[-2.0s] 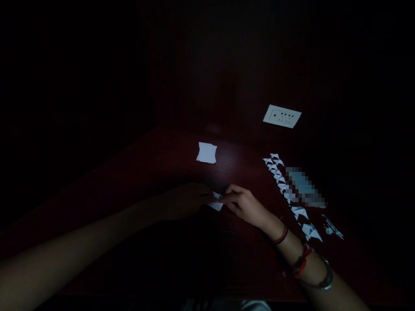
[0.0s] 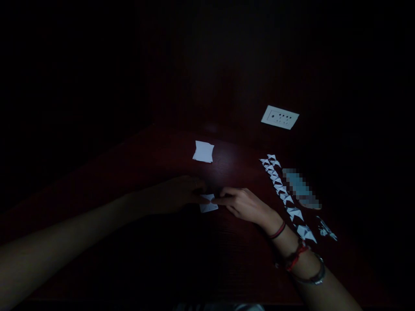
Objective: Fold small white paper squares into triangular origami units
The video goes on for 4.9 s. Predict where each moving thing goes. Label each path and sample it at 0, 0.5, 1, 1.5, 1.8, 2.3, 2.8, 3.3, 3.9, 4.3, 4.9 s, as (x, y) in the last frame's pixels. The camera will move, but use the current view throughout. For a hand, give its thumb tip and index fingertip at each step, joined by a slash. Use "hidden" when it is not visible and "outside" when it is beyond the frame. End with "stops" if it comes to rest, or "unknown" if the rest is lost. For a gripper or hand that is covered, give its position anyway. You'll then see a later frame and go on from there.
left hand: (191, 199)/(210, 203) (190, 199)/(209, 203) (190, 199)/(209, 199) (190, 201)/(209, 202) (188, 201)/(209, 202) (192, 203)/(209, 202) (192, 200)/(210, 200) (192, 198)/(207, 200) (191, 203)/(210, 203) (191, 206)/(212, 204) (186, 206)/(212, 208)
right hand: (226, 204)/(212, 203) (229, 205)/(214, 203) (219, 207)/(211, 202) (220, 204)/(212, 198) (219, 205)/(209, 201) stops

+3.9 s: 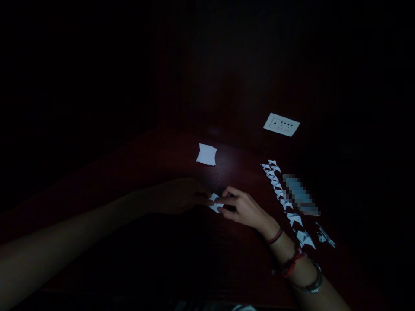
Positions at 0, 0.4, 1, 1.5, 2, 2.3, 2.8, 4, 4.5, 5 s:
left hand: (195, 204)/(214, 205) (195, 208)/(216, 206) (190, 207)/(215, 210) (195, 207)/(213, 204) (196, 209)/(213, 206) (202, 213)/(217, 208) (203, 213)/(218, 209) (201, 212)/(216, 211) stops
right hand: (222, 210)/(215, 203) (221, 210)/(214, 203) (221, 210)/(214, 204) (227, 204)/(221, 196) (224, 209)/(221, 206) (221, 208)/(221, 208) (223, 208)/(220, 211) (221, 213)/(220, 216) stops

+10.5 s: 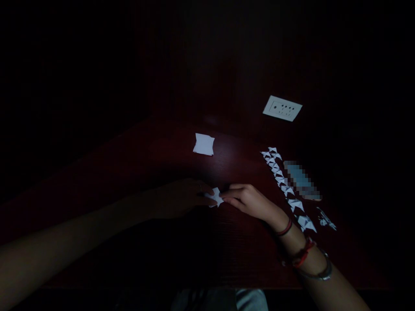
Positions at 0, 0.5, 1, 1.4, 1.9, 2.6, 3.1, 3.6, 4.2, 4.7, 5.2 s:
left hand: (195, 201)/(216, 204) (196, 199)/(216, 198) (196, 199)/(218, 197) (198, 199)/(218, 198) (199, 200)/(218, 199) (198, 198)/(221, 201) (195, 200)/(221, 200) (198, 200)/(221, 198) (199, 198)/(222, 198) (198, 197)/(219, 199) (197, 197)/(218, 200)
right hand: (227, 200)/(218, 200) (226, 196)/(223, 198) (227, 201)/(221, 198) (225, 195)/(223, 197) (225, 192)/(225, 196) (226, 192)/(225, 195) (223, 191)/(224, 194) (224, 190)/(223, 193) (228, 195)/(221, 197) (229, 202)/(224, 202) (232, 202)/(218, 199)

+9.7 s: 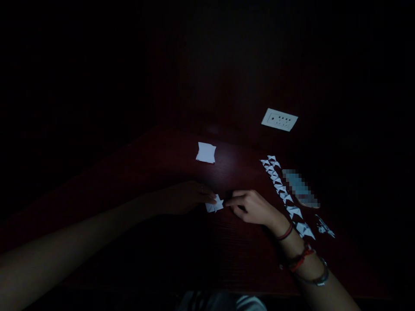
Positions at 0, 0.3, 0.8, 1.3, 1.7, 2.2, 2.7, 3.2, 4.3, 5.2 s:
left hand: (198, 201)/(219, 203) (197, 200)/(219, 199) (201, 202)/(217, 202) (204, 201)/(218, 197) (204, 202)/(216, 199) (207, 204)/(219, 202) (202, 203)/(217, 203) (199, 202)/(216, 204) (197, 200)/(218, 204) (203, 207)/(215, 206)
right hand: (234, 206)/(224, 206) (232, 204)/(222, 200) (232, 202)/(222, 196) (231, 207)/(221, 203) (231, 206)/(222, 199) (230, 207)/(220, 204) (228, 208)/(217, 204) (232, 205)/(225, 205) (230, 203)/(219, 199) (227, 209)/(221, 206)

